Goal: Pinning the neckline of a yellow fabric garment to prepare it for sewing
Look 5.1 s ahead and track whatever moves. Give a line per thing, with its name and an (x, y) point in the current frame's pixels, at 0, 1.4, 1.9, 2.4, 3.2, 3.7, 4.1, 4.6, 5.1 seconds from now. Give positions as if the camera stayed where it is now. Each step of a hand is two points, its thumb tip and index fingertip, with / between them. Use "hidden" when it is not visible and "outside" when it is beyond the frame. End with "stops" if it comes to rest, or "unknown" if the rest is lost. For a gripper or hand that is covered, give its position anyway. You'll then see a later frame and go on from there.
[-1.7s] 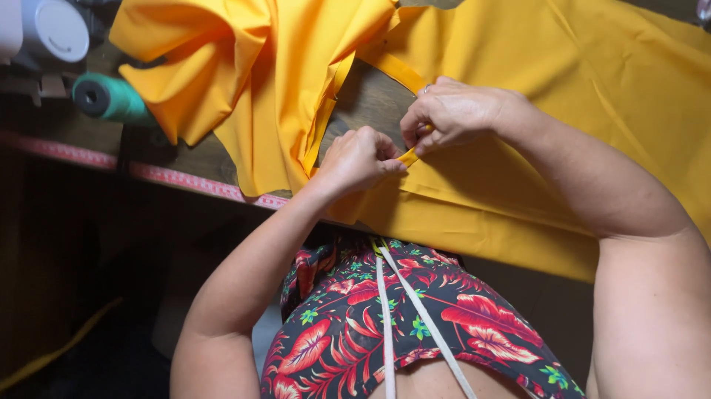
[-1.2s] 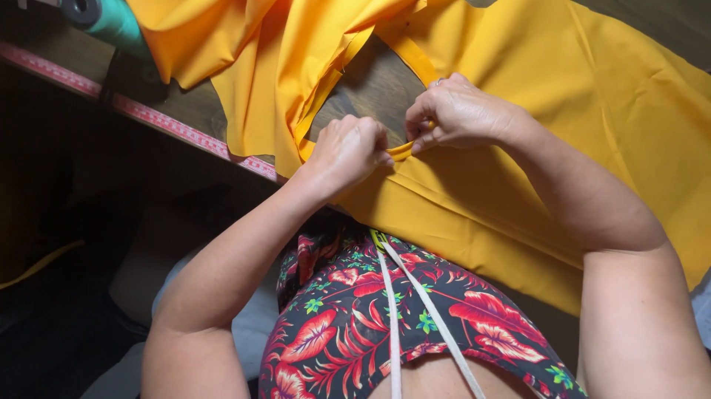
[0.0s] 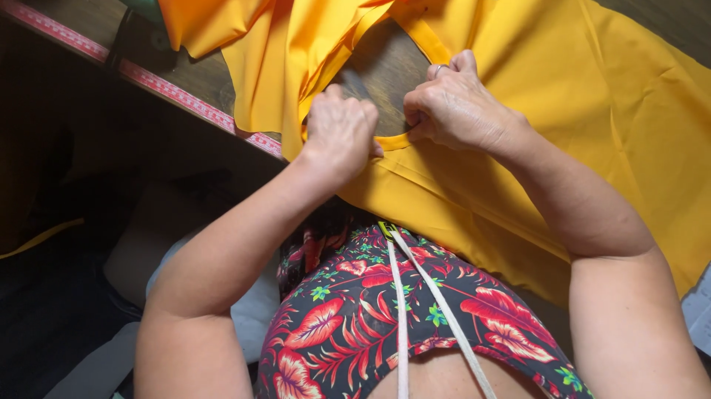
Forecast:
yellow fabric garment: (444, 166) (449, 149) (457, 106) (461, 103) (458, 103) (468, 106) (468, 117) (461, 130) (458, 133)
left hand: (384, 154)/(358, 128) (394, 159)/(409, 135) (415, 154)/(453, 77) (415, 155)/(441, 54) (416, 157)/(431, 46) (416, 158)/(442, 55) (408, 163)/(448, 76) (418, 127)/(459, 92) (396, 160)/(449, 103)
right hand: (414, 137)/(421, 124) (432, 106)/(432, 71) (456, 118)/(474, 68) (450, 141)/(482, 76) (608, 135)/(667, 114) (480, 160)/(514, 113) (475, 156)/(518, 117) (339, 185)/(396, 155) (321, 195)/(370, 162)

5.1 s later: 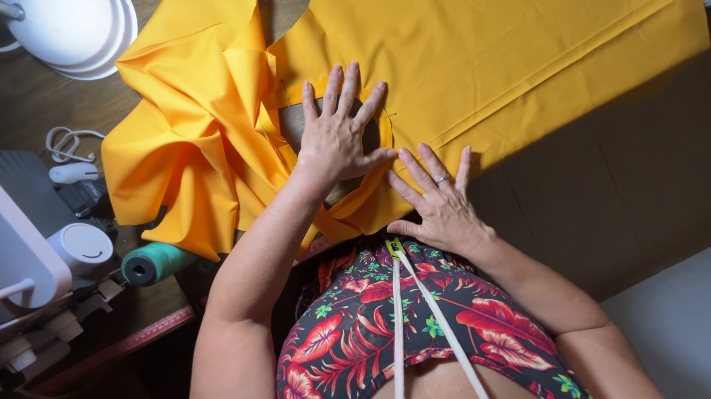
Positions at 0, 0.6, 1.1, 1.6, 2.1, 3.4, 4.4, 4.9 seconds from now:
yellow fabric garment: (411, 89) (409, 83) (403, 84) (394, 81) (393, 83) stops
left hand: (398, 152)/(382, 82) (393, 161)/(381, 83) (390, 163)/(380, 84) (392, 160)/(376, 81) (394, 171)/(382, 105) (391, 169)/(389, 115) (386, 160)/(388, 113) (385, 173)/(368, 117)
right hand: (386, 230)/(386, 174) (461, 85)/(482, 34) (434, 108)/(434, 75) (399, 161)/(381, 143) (400, 171)/(381, 144) (398, 186)/(382, 156) (402, 206)/(392, 176) (386, 159)/(376, 146)

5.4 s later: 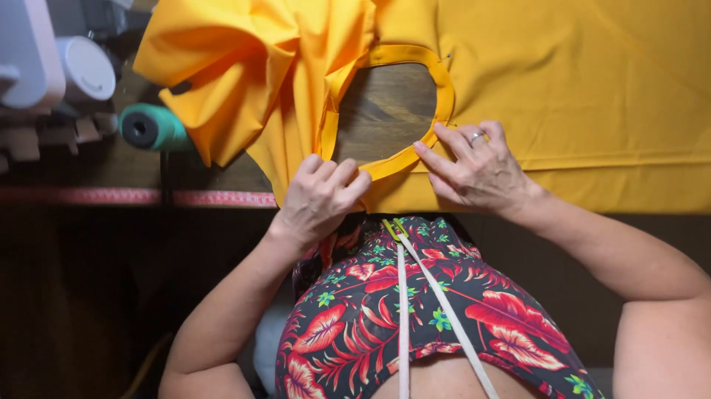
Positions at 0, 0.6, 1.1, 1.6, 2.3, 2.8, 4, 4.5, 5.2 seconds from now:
left hand: (356, 176)/(359, 180) (339, 174)/(343, 182) (341, 173)/(343, 176) (326, 179)/(324, 188) (320, 175)/(316, 189) (362, 161)/(349, 164) (349, 163)/(335, 164) (352, 166)/(335, 163) (352, 174)/(357, 163)
right hand: (428, 170)/(418, 146) (433, 180)/(419, 147) (430, 178)/(417, 147) (424, 185)/(419, 146) (423, 183)/(420, 146) (409, 155)/(408, 149) (399, 149)/(394, 143) (399, 175)/(389, 152) (412, 191)/(409, 146)

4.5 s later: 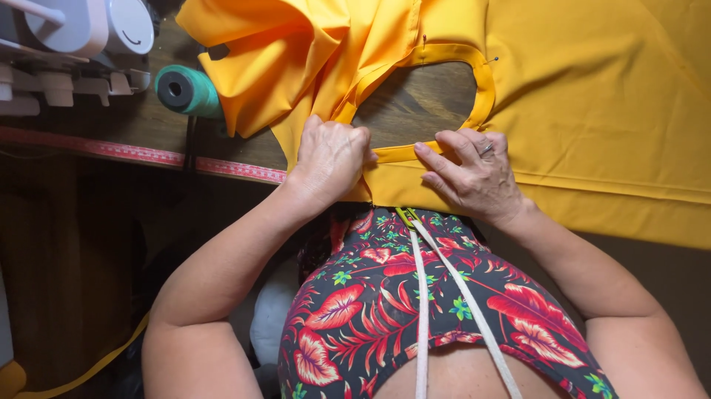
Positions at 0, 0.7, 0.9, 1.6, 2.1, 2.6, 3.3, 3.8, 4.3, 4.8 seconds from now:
yellow fabric garment: (505, 98) (505, 98) (502, 98) (513, 100) (525, 110) (548, 113) (547, 112) (548, 114) (532, 81) (548, 91)
left hand: (375, 158)/(358, 152) (375, 166)/(382, 156) (364, 172)/(373, 155) (362, 149)/(358, 137) (366, 177)/(348, 100) (430, 133)/(438, 129) (421, 143)/(414, 148) (441, 135)/(425, 140) (453, 193)/(439, 151) (431, 159)/(455, 139)
right hand: (423, 174)/(416, 149) (433, 191)/(437, 145) (434, 194)/(436, 146) (408, 208)/(405, 147) (434, 205)/(429, 151) (455, 197)/(451, 150) (454, 196)/(450, 149) (455, 196)/(456, 142) (542, 125)/(544, 103) outside

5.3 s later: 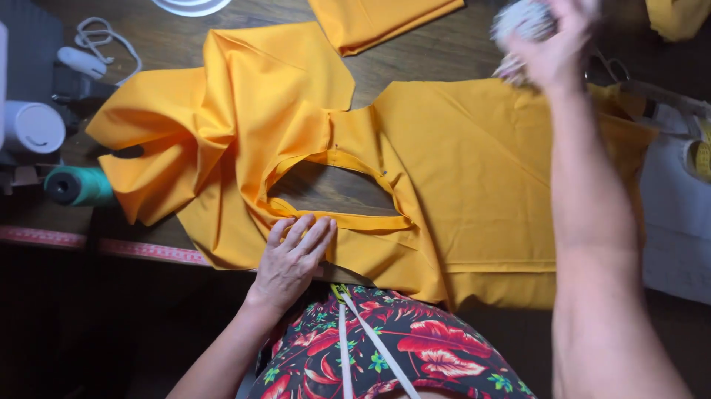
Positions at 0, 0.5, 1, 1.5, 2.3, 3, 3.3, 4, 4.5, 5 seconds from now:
yarn pincushion: (522, 33) (418, 79) (408, 120) stops
left hand: (318, 252)/(334, 222) (315, 255)/(329, 224) (318, 249)/(327, 228) (323, 230)/(323, 225) (333, 226)/(322, 222) (331, 224)/(321, 224) stops
right hand: (506, 37)/(531, 8) (413, 65)/(417, 41) (412, 103)/(395, 101) (342, 212)/(343, 215) (338, 213)/(337, 216) (344, 211)/(345, 213) (339, 216)/(342, 217) (334, 224)/(337, 223) (339, 219)/(341, 219) (335, 229)/(337, 225)

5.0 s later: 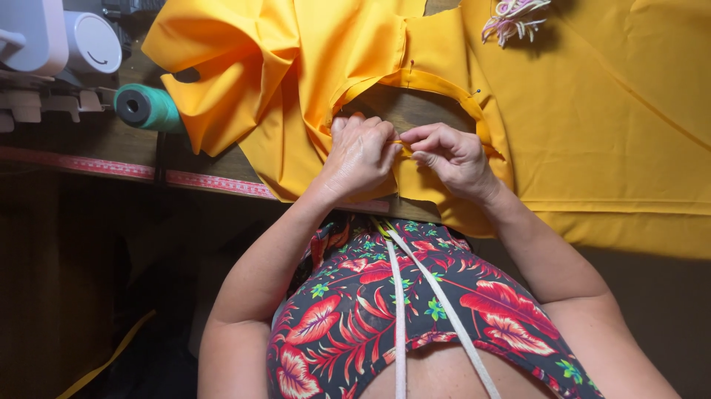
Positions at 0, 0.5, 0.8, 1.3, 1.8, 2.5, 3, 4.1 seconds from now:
left hand: (397, 151)/(387, 150) (397, 150)/(389, 148) (398, 152)/(390, 149) (398, 157)/(391, 150) (396, 161)/(390, 151) (394, 160)/(390, 152) (392, 169)/(385, 153) (379, 179)/(412, 156)
right hand: (411, 153)/(413, 150) (404, 165)/(406, 160) (405, 155)/(406, 151) (408, 131)/(409, 131) (406, 125)/(406, 128) (402, 128)/(400, 132) (432, 134)/(420, 129) (520, 98)/(538, 58)

